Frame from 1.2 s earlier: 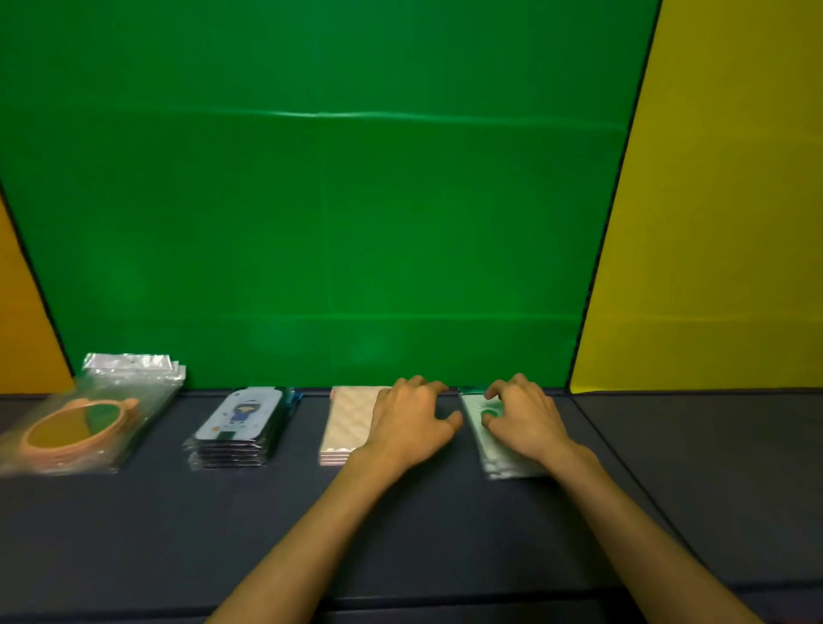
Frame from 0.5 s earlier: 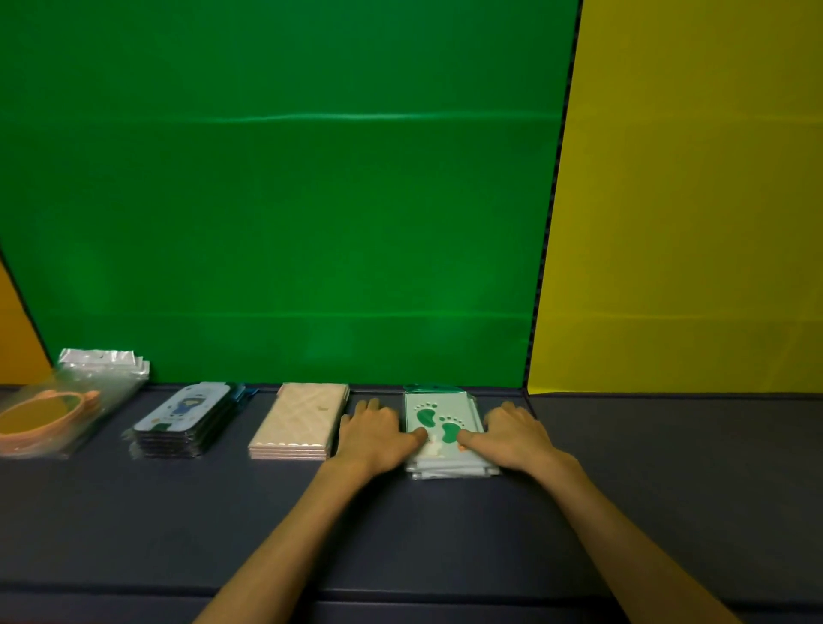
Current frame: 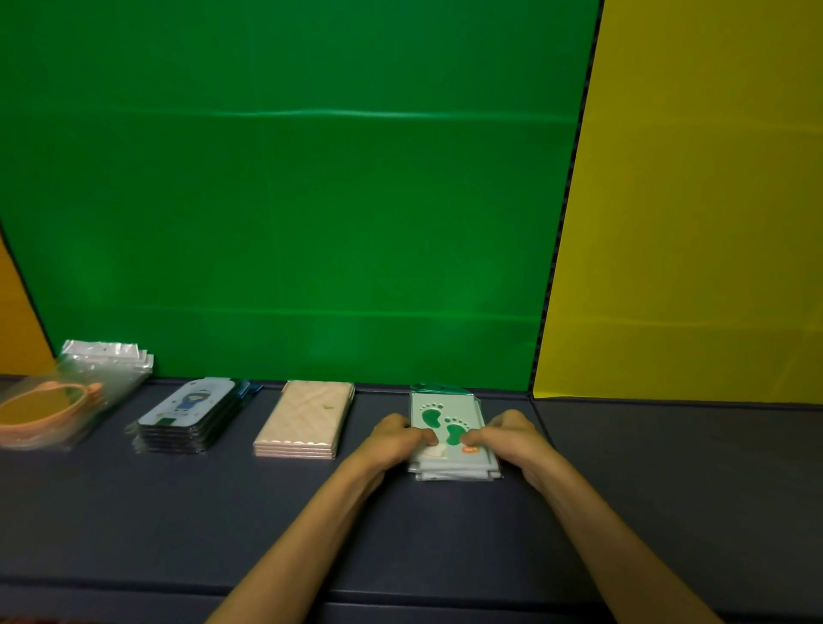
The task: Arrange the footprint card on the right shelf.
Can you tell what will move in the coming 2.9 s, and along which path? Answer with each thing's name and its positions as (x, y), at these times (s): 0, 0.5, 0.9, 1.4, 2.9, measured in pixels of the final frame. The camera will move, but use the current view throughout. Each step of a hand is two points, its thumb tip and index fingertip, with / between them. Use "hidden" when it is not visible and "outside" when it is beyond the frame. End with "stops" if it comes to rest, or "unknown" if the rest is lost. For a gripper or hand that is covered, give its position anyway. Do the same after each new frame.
stack of green footprint cards: (451, 434) (436, 418) (428, 395) (432, 398) (435, 414)
left hand: (432, 441)/(428, 443) (422, 439)/(417, 414) (402, 433)/(403, 374) (419, 401)/(392, 361) (416, 418)/(414, 430)
right hand: (458, 442)/(486, 438) (449, 441)/(458, 425) (442, 429)/(455, 389) (441, 413)/(455, 378) (449, 416)/(462, 434)

